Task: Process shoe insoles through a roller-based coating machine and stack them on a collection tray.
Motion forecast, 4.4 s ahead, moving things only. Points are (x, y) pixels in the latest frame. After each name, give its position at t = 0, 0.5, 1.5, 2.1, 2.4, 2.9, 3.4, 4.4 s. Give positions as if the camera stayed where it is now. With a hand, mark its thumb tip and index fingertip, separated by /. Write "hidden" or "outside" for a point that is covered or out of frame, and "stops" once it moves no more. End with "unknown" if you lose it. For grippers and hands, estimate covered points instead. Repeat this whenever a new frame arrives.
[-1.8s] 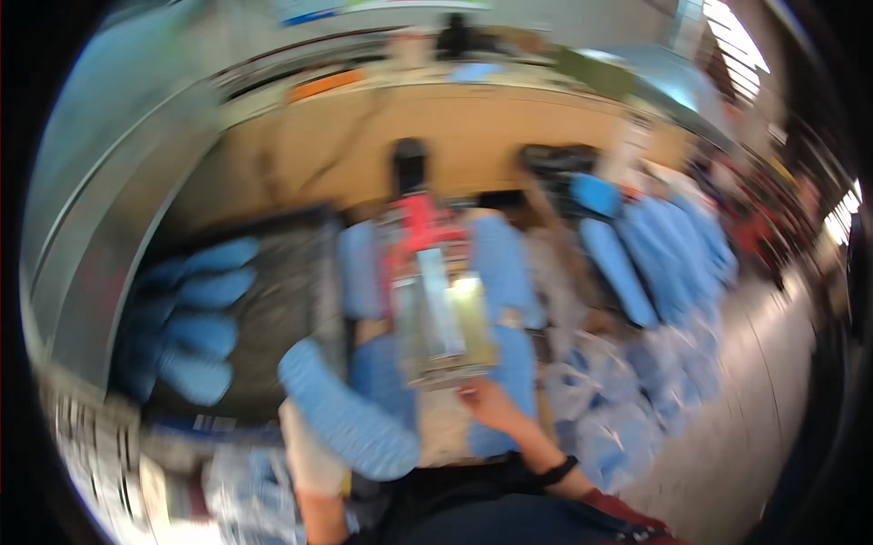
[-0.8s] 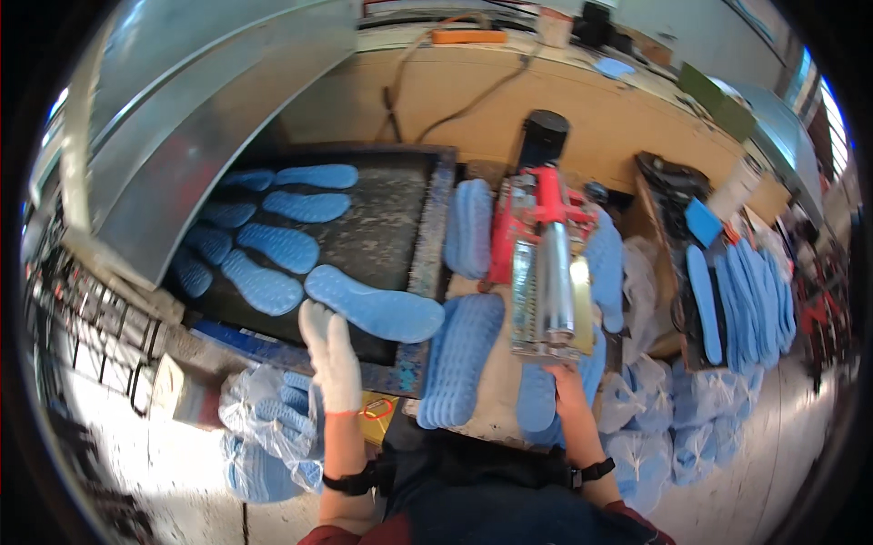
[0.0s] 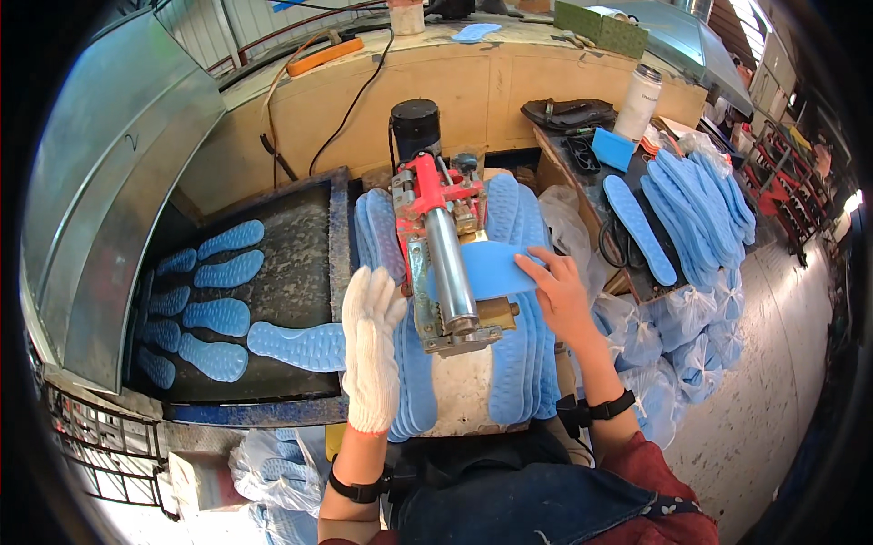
blue shoe insole: (484, 270) (451, 282) (409, 385) (306, 282) (316, 283) (306, 293) stops
blue shoe insole: hidden hidden (515, 378) (515, 378) (515, 378) (528, 358) (567, 287) (444, 273)
left hand: (357, 318)/(362, 271) (385, 268)/(381, 237) (347, 358)/(385, 344) (266, 275)/(290, 258) (280, 280)/(300, 275) (305, 308)/(280, 299) (315, 341)/(292, 314) (393, 273)/(377, 239)
right hand: (543, 286)/(520, 258) (520, 290)/(503, 264) (518, 344)/(530, 312) (522, 345)/(531, 321) (522, 342)/(532, 316) (536, 329)/(536, 306) (578, 298)/(582, 274) (523, 288)/(503, 259)

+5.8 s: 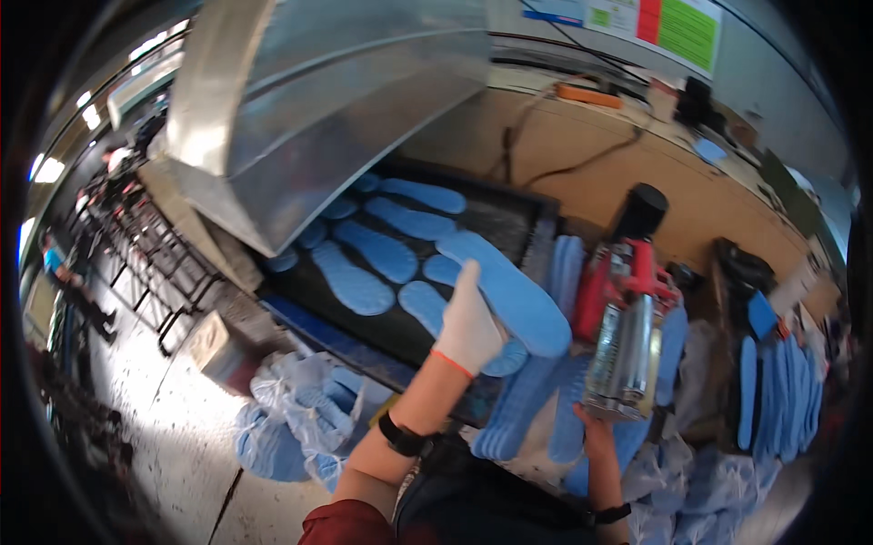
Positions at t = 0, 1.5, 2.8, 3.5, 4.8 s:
blue shoe insole: (507, 292) (519, 257) stops
blue shoe insole: (570, 416) (682, 364) (590, 354) (548, 241) (534, 225)
left hand: (480, 263)/(514, 265) (547, 269)/(560, 265) (564, 339)/(580, 337) (518, 202)/(531, 210) (548, 387)/(538, 354)
right hand: (579, 410)/(591, 395) (693, 400)/(701, 375) (611, 433)/(624, 410) (608, 438)/(624, 419) (604, 443)/(653, 428)

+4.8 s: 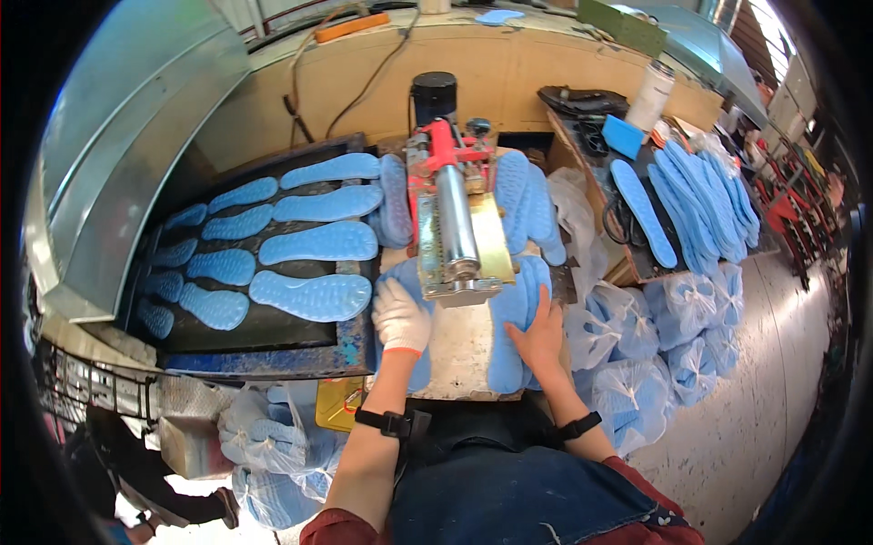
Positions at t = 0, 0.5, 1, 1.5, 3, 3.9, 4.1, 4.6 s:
left hand: (419, 305)/(389, 282) (434, 285)/(405, 270) (442, 302)/(419, 274) (442, 304)/(420, 275) outside (372, 513)/(368, 516) (371, 517)/(369, 520) (379, 517)/(391, 526)
right hand: (508, 327)/(547, 288) (523, 322)/(546, 280) (486, 308)/(489, 279) (472, 312)/(470, 288) (466, 305)/(471, 278) (473, 303)/(468, 281) stops

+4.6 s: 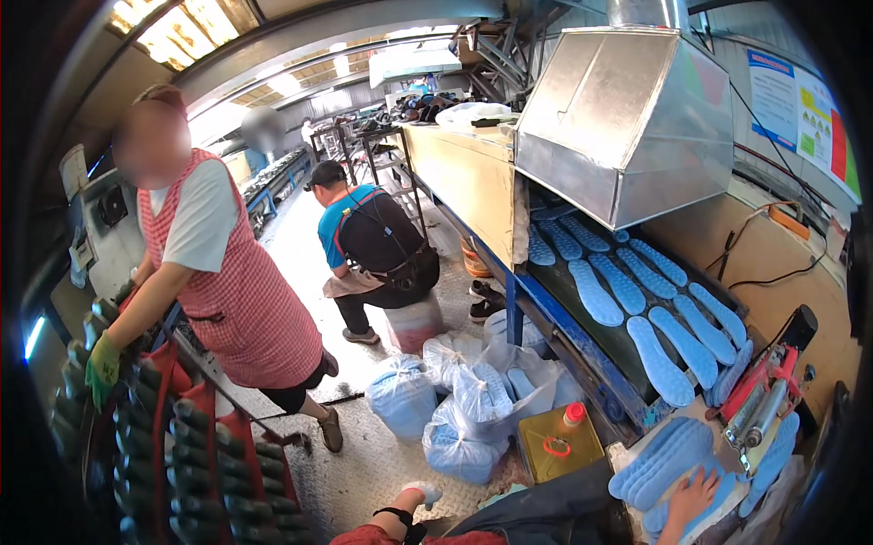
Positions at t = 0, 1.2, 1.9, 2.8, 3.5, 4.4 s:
left hand: (439, 496)/(428, 508) (596, 510)/(619, 494) (585, 510)/(601, 497) (596, 517)/(608, 507) (598, 517)/(605, 508) (588, 506)/(591, 499)
right hand: (688, 487)/(704, 471) outside outside stops

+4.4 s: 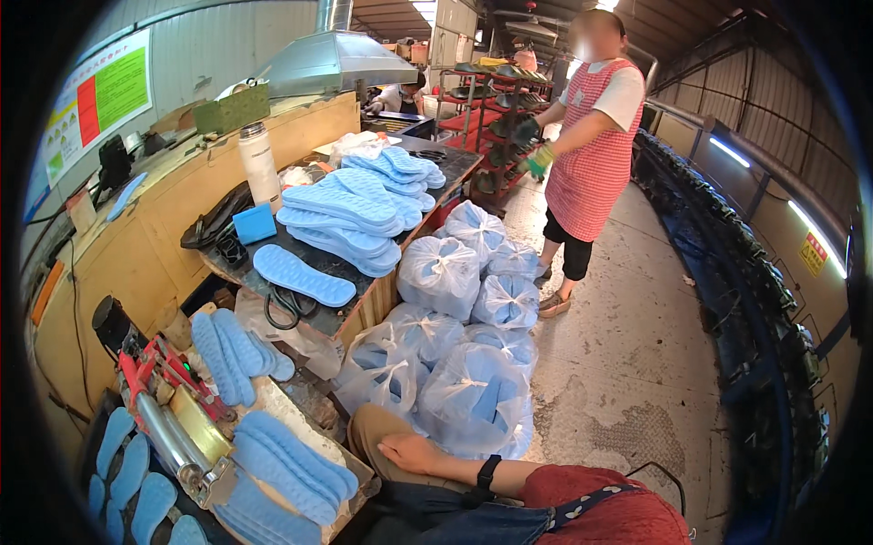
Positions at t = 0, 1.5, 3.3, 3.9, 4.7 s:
left hand: (347, 536)/(338, 531) (254, 489)/(216, 489) (260, 501)/(253, 505) (290, 536)/(270, 510) (483, 418)/(465, 414)
right hand: (381, 447)/(388, 448) (287, 470)/(267, 449) (284, 488)/(261, 459) (578, 473)/(578, 474) (661, 410)/(660, 417)

